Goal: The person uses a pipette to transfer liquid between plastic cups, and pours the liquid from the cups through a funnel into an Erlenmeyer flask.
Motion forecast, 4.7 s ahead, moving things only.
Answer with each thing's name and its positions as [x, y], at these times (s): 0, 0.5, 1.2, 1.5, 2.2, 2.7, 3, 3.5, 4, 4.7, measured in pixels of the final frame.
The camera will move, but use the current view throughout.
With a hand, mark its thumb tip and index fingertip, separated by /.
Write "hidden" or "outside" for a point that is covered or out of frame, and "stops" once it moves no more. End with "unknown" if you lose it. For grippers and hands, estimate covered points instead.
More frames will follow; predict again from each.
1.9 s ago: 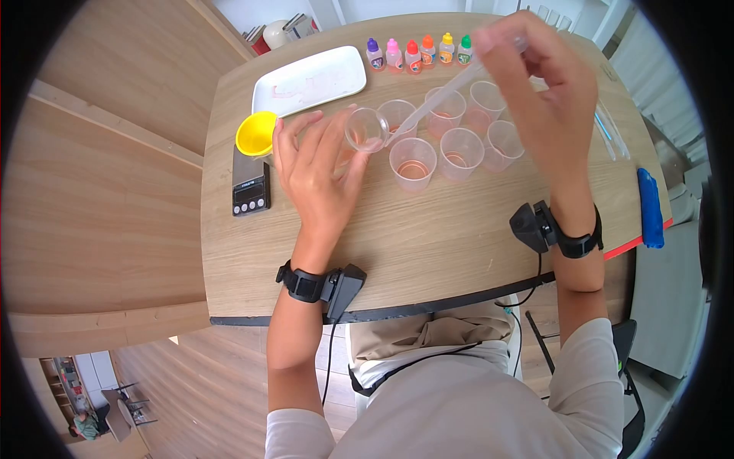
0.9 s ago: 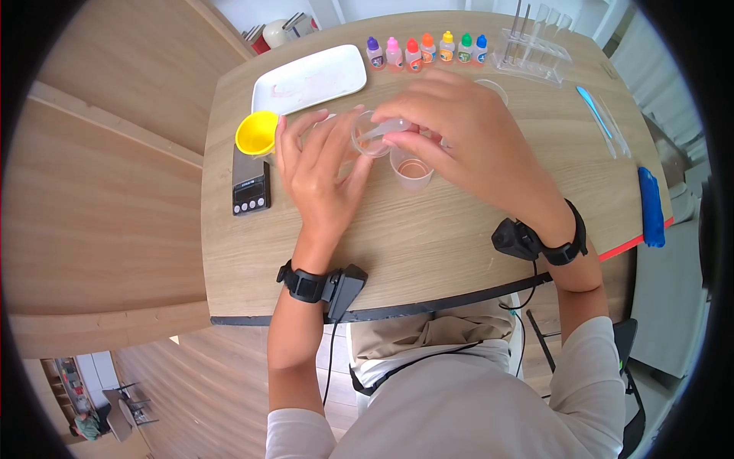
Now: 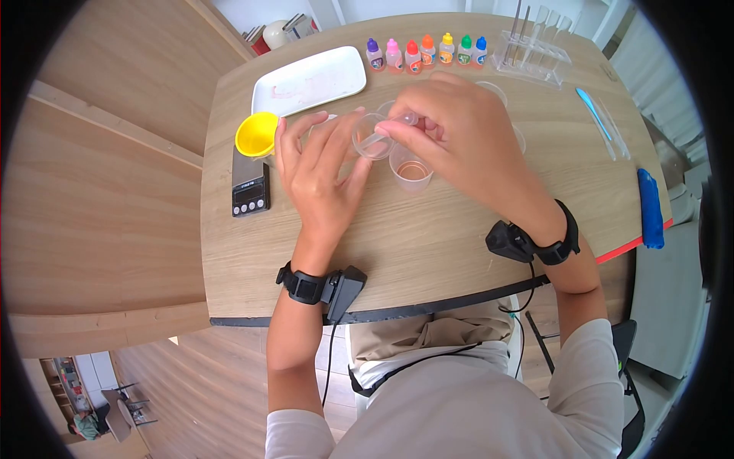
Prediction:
clear plastic pipette: [390, 130] [390, 128] [461, 73] [477, 75] [429, 114] [426, 120] [416, 129] [412, 133] [409, 135] [406, 138]
right hand: [386, 129]/[412, 125] [384, 128]/[410, 123] [495, 17]/[506, 49] [510, 19]/[518, 45] [423, 91]/[446, 94] [419, 99]/[442, 101] [408, 109]/[434, 109] [404, 115]/[430, 113] [401, 119]/[430, 115] [396, 125]/[425, 121]

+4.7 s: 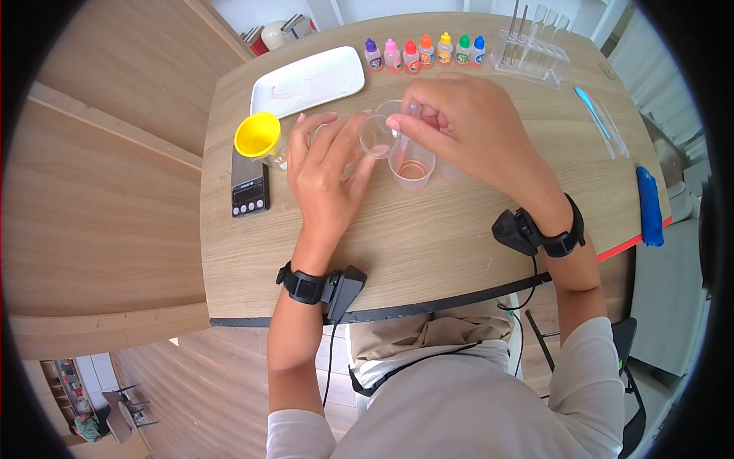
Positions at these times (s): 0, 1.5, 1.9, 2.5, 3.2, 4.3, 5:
clear plastic pipette: [405, 138] [404, 139] [403, 140] [403, 135] [404, 133] [433, 102] [455, 98]
right hand: [395, 124]/[424, 120] [395, 123]/[424, 121] [394, 125]/[423, 123] [390, 135]/[416, 131] [390, 132]/[417, 130] [421, 76]/[450, 84] [447, 50]/[466, 66]

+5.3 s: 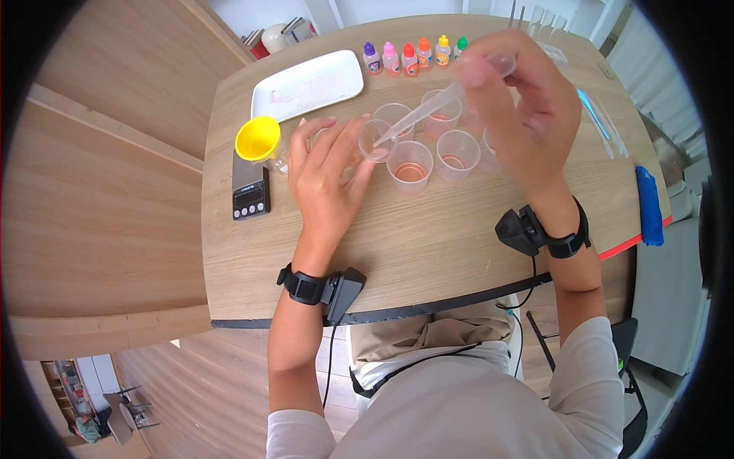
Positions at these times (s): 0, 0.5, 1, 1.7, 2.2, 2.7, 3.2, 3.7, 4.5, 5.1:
clear plastic pipette: [436, 103] [382, 138] [382, 137] [381, 142] [382, 145] [380, 147] [378, 148] [379, 144] [385, 141] [385, 136]
right hand: [463, 61]/[463, 62] [375, 150]/[392, 141] [375, 150]/[392, 141] [373, 155]/[389, 142] [373, 157]/[379, 139] [370, 159]/[384, 145] [370, 160]/[379, 145] [371, 159]/[378, 142] [371, 152]/[385, 144] [372, 149]/[393, 140]

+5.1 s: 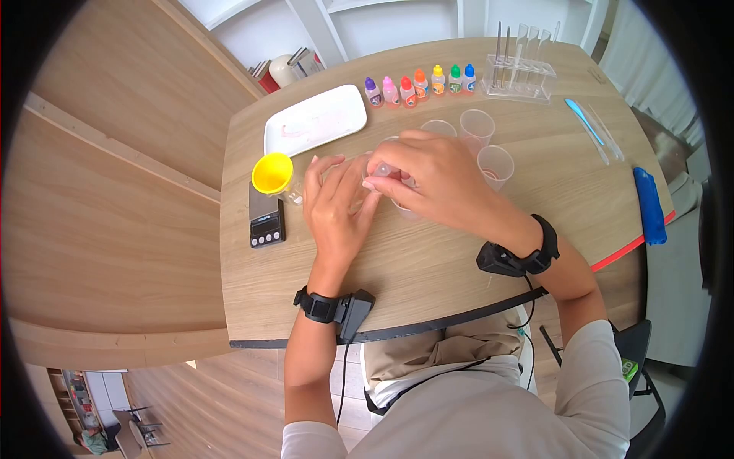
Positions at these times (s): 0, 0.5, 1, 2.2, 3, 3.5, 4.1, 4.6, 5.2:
right hand: [372, 183]/[390, 174] [370, 190]/[379, 176] [369, 196]/[386, 183] [371, 181]/[377, 166] [372, 184]/[375, 169] [371, 186]/[375, 171] [367, 189]/[382, 179] [367, 190]/[380, 181] [368, 190]/[373, 176]

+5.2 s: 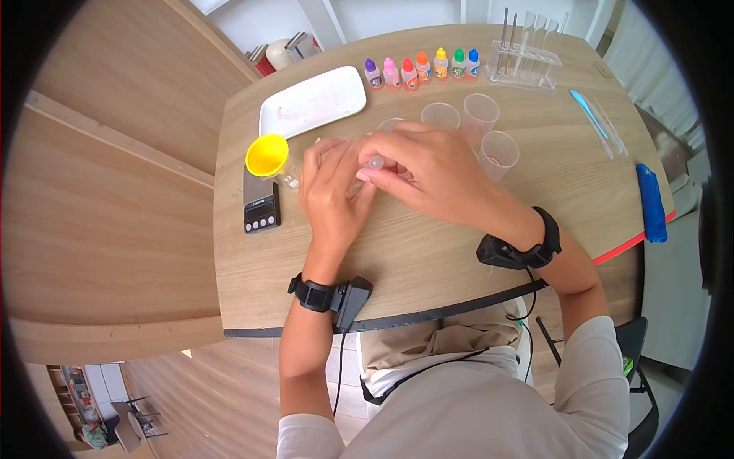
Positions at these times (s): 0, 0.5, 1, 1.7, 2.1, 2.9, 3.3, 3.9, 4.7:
clear plastic pipette: [375, 162] [374, 166] [374, 167] [373, 167] [379, 158] [383, 146] [385, 137] [424, 97] [445, 81]
small clear measuring cup: hidden hidden hidden hidden [364, 168] [372, 160] [370, 156] [355, 150] [357, 157]
right hand: [368, 172]/[373, 158] [364, 178]/[378, 166] [364, 179]/[378, 167] [365, 178]/[379, 166] [371, 168]/[379, 159] [377, 154]/[386, 149] [383, 142]/[394, 136] [423, 78]/[438, 77] [473, 65]/[482, 67]

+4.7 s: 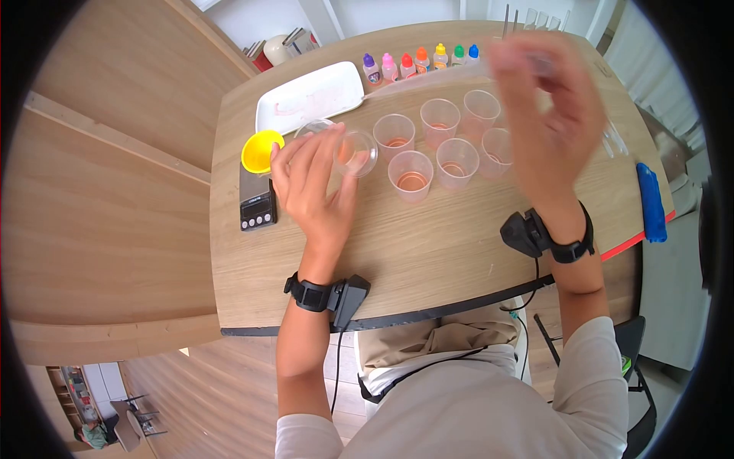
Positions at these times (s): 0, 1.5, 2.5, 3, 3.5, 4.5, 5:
clear plastic pipette: [447, 76] [459, 75] [456, 84] [457, 58] [392, 153] [383, 157] [389, 138]
small clear measuring cup: [354, 154] [359, 153] [361, 152] [359, 151] [358, 155] [366, 157] [371, 156]
left hand: [356, 157]/[342, 129] [356, 161]/[346, 131] [360, 162]/[352, 131] [361, 159]/[349, 129] [356, 164]/[346, 136] [364, 167]/[359, 137] [371, 167]/[364, 131]
right hand: [476, 60]/[485, 62] [485, 35]/[492, 48] [453, 52]/[481, 64] [492, 38]/[499, 47] [389, 167]/[397, 144] [369, 168]/[392, 156] [382, 134]/[403, 126]

